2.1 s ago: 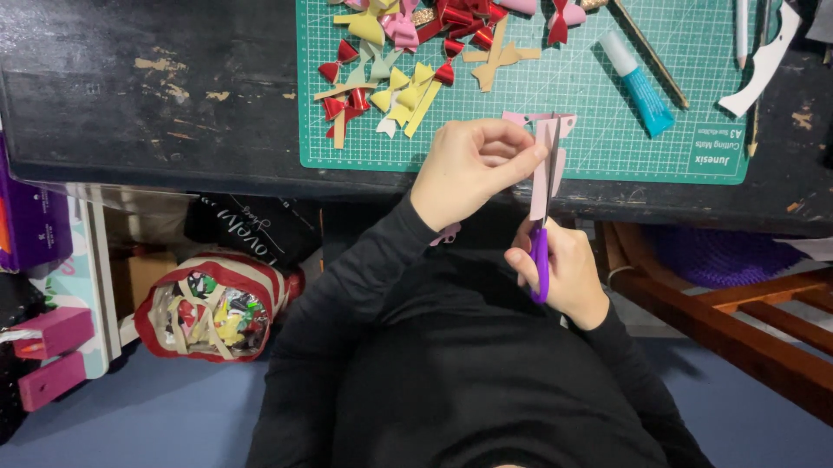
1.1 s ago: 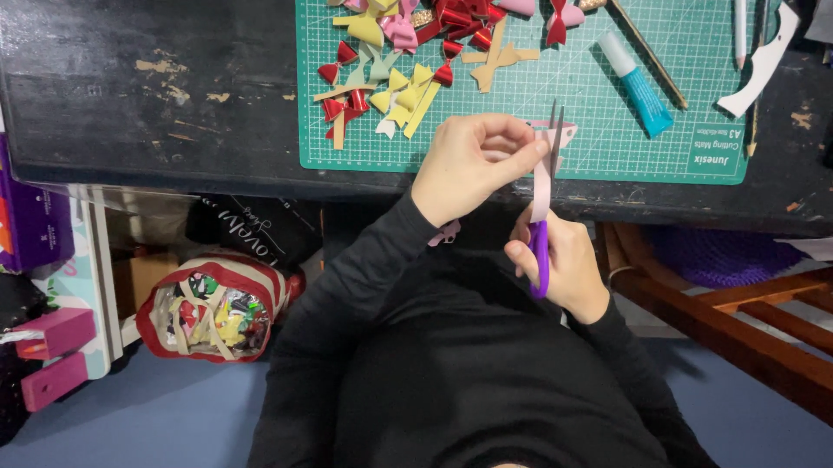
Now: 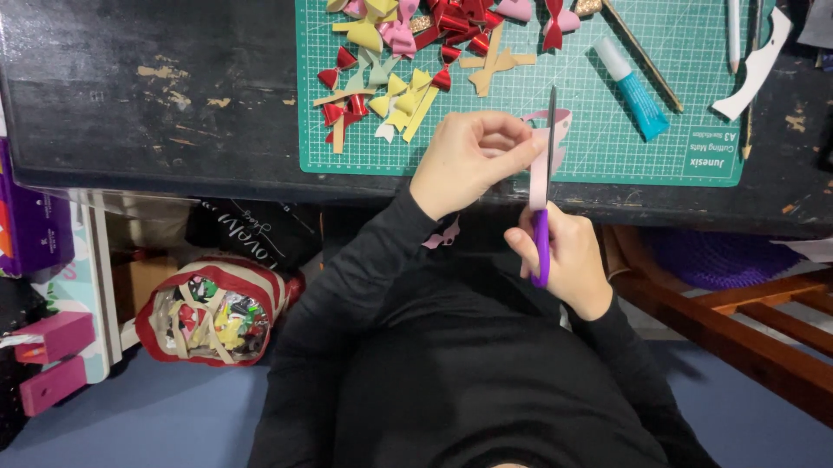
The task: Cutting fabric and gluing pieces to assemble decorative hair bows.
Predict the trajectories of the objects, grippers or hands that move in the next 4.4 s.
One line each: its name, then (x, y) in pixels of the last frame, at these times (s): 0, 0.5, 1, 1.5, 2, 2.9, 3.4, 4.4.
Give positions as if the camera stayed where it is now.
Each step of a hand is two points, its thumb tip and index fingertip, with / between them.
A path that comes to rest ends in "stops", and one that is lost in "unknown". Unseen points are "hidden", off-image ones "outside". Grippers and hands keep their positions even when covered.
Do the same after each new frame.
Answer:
purple-handled scissors: (544, 199) (606, 162) (608, 155) (606, 160) (606, 162) (542, 225) stops
long pink fabric strip: (539, 169) (535, 143) (513, 151) (532, 142) (534, 140) (535, 123) (538, 121) (542, 120)
scalloped pink fabric scrap: (557, 124) (569, 101) stops
left hand: (538, 144)/(533, 145) (529, 146)/(525, 148) (511, 152)/(509, 125) (520, 172)/(524, 158) (526, 172)/(524, 166) (528, 162)/(525, 158) (532, 161)/(529, 156) (536, 160)/(531, 155)
right hand: (508, 230)/(524, 234) (552, 189)/(553, 191) (554, 176)/(555, 176) (545, 179)/(548, 178) (544, 181)/(550, 179) (505, 266)/(526, 253) (506, 263)/(528, 252) (508, 256)/(529, 257)

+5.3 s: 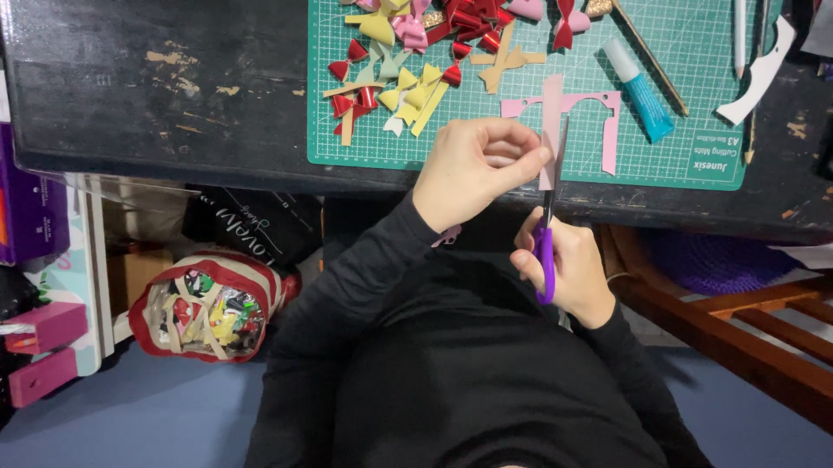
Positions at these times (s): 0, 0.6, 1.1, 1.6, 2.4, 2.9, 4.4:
long pink fabric strip: (551, 131) (551, 132) (549, 145) (550, 147) (553, 161) (549, 167) (529, 200)
left hand: (545, 155)/(538, 151) (542, 153)/(537, 146) (545, 152)/(539, 148) (544, 152)/(538, 148) (547, 150)/(544, 146) (547, 153)/(541, 148) (529, 173)/(524, 171)

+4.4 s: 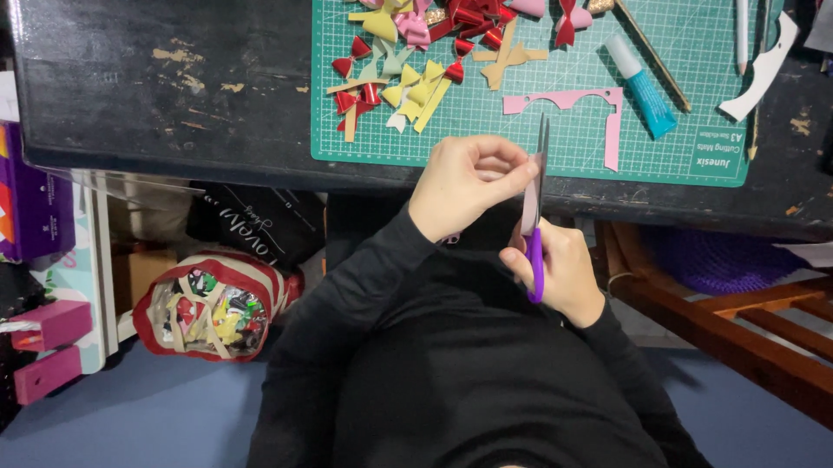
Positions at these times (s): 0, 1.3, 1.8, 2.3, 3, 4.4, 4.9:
purple-handled scissors: (536, 221) outside (735, 31) (779, 126) (718, 168) (639, 174) (565, 233)
scalloped pink fabric scrap: (577, 97) (577, 97) (577, 97) (577, 97) (597, 147) (554, 142) (543, 183)
left hand: (531, 170)/(526, 168) (468, 182)/(472, 155) (479, 184)/(481, 158) (549, 171)/(551, 146) (596, 121)/(600, 112) (540, 145)/(546, 139) (539, 158)/(538, 161)
right hand: (499, 251)/(521, 249) outside unknown

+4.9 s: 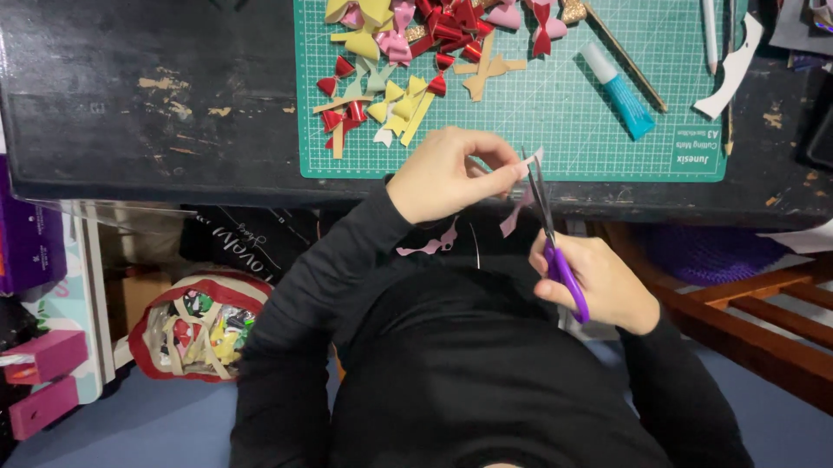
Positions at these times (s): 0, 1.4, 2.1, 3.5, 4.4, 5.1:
purple-handled scissors: (551, 242) (533, 249) (599, 177) (533, 224) stops
scalloped pink fabric scrap: (526, 195) (517, 223) (485, 265) stops
short pink fabric strip: hidden hidden (501, 178) (532, 142) stops
left hand: (520, 171)/(520, 174) (517, 205)/(511, 206) (515, 193)/(511, 153) (521, 166)/(519, 161) (527, 166)/(524, 162) (525, 159)/(521, 154)
right hand: (529, 295)/(548, 272) (509, 285)/(528, 286) (527, 198)/(563, 206) (496, 262)/(520, 249) (497, 259)/(521, 249) (496, 258)/(519, 255)

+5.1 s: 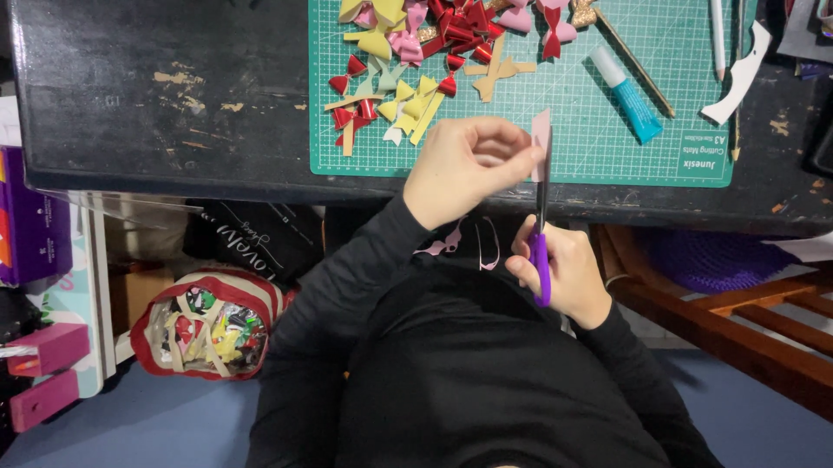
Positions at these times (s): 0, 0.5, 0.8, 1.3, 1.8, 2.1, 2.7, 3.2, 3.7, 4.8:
purple-handled scissors: (541, 224) (545, 221) (544, 221) (541, 224) (546, 219) (545, 218) (542, 210) (607, 193) (579, 235) (690, 176)
short pink fabric strip: (540, 144) (545, 152) (545, 152) (536, 159) (545, 169) (543, 169) (539, 178) (505, 159) (504, 155) (560, 199)
left hand: (534, 158)/(529, 153) (538, 158)/(535, 154) (539, 157)/(534, 153) (536, 139)/(533, 137) (542, 150)/(539, 147) (541, 149)/(537, 148) (541, 157)/(534, 156) (500, 143)/(499, 138) (495, 151)/(495, 124) (554, 201)/(552, 160)
right hand: (503, 258)/(525, 255) (505, 257)/(527, 248) (505, 254)/(528, 252) (504, 257)/(525, 254) (504, 255)/(528, 247) (505, 252)/(530, 252) (506, 238)/(524, 244) (555, 215)/(569, 221) (539, 268)/(560, 263) (597, 203)/(605, 169)

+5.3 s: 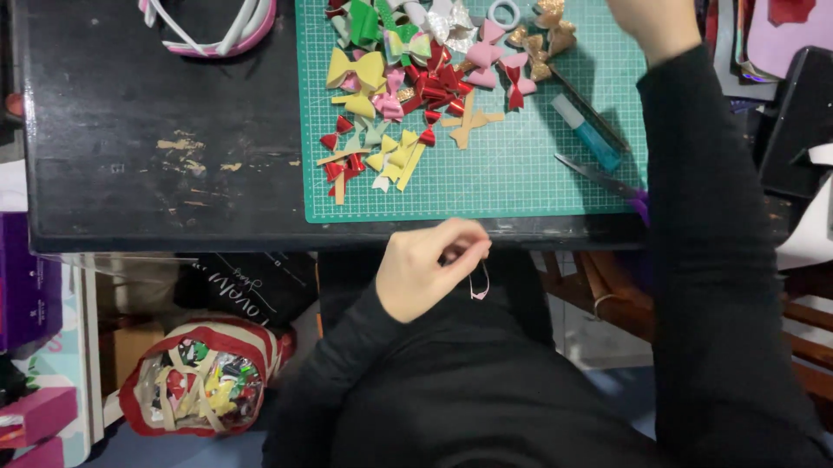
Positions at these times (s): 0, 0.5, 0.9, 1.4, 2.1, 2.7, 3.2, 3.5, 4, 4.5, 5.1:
purple-handled scissors: (627, 192) (627, 192) (625, 175) (696, 208) (710, 194) stops
blue glue tube: (594, 140) (594, 140) (594, 140) (594, 140) (594, 140) (492, 235) (539, 194) (551, 200) (583, 197) (540, 207) (521, 219)
translucent glue cap: (568, 110) (568, 110) (568, 110) (568, 110) (568, 110) (459, 236) (441, 208) (487, 178) (529, 151) stops
left hand: (483, 246)/(480, 234) (448, 249)/(444, 243) (455, 265)/(448, 259) (441, 265)/(433, 261) (456, 292)/(448, 283) (452, 240)/(455, 210) (451, 219)/(450, 198) (492, 191)/(485, 166) (533, 167)/(528, 137) (501, 206)/(496, 190) (463, 215)/(464, 200)

